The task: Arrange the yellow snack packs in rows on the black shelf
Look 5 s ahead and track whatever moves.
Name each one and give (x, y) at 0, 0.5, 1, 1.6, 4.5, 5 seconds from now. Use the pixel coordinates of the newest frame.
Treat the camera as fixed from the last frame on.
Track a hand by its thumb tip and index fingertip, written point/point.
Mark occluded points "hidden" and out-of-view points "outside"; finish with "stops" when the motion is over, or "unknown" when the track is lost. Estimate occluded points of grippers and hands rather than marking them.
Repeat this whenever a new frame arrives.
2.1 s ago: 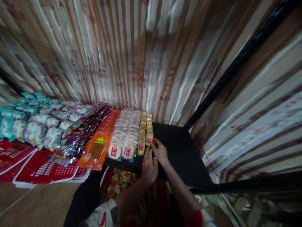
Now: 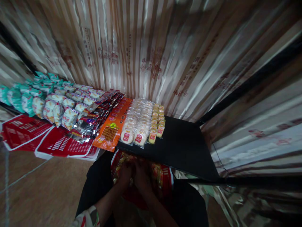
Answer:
yellow snack pack: hidden (146, 169) (159, 164) (163, 139) (160, 135) (160, 135)
right hand: (134, 168)/(131, 161) (153, 172)/(152, 162) (167, 166)/(168, 161) (165, 140)/(169, 134) (139, 172)/(138, 164) (151, 178)/(150, 174)

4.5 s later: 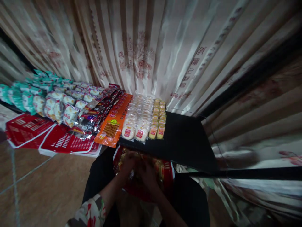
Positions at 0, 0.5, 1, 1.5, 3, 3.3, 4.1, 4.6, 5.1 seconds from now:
yellow snack pack: hidden (153, 162) (163, 142) (159, 135) stops
yellow snack pack: hidden hidden hidden hidden hidden hidden (129, 158) (143, 157) (155, 139)
right hand: (140, 166)/(139, 159) (152, 172)/(151, 168) (165, 148)/(166, 142) (164, 140)/(165, 133) (128, 172)/(124, 164) (131, 174)/(126, 167) (135, 168)/(135, 162) (148, 162)/(149, 154) (158, 143)/(159, 135)

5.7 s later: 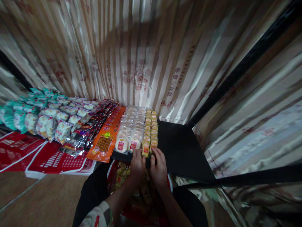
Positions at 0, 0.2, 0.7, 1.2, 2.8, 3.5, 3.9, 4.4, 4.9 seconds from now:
yellow snack pack: hidden hidden hidden hidden hidden hidden hidden (137, 189) (150, 186)
left hand: (142, 155)/(143, 151) (143, 155)/(144, 151) (146, 154)/(147, 152) (155, 154)/(158, 146) (156, 156)/(159, 146) (124, 191)/(126, 180) (128, 190)/(127, 185) unknown
right hand: (154, 156)/(152, 148) (155, 151)/(159, 143) (154, 145)/(160, 138) (162, 128)/(158, 125) (165, 119)/(161, 117) (139, 182)/(137, 178) (135, 189)/(133, 178) (141, 190)/(142, 179) (155, 190)/(155, 183)

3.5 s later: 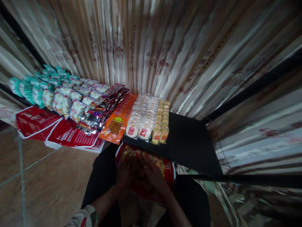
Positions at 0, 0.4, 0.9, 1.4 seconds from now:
yellow snack pack: hidden hidden (146, 171) (159, 170)
right hand: (147, 165)/(144, 162) (142, 171)/(140, 161) (150, 172)/(151, 164) (164, 175)/(162, 168)

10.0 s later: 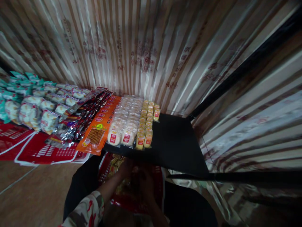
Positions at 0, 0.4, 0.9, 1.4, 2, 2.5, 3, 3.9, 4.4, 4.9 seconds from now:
yellow snack pack: hidden (141, 172) (160, 166) (166, 134) (158, 118) stops
left hand: (134, 167)/(137, 161) (138, 176)/(136, 177) (155, 172)/(155, 172) (168, 149)/(167, 139) (162, 125)/(160, 122) unknown
right hand: (140, 172)/(138, 168) (148, 178)/(151, 171) (163, 175)/(165, 165) (169, 138)/(171, 132) (160, 121)/(160, 117) unknown

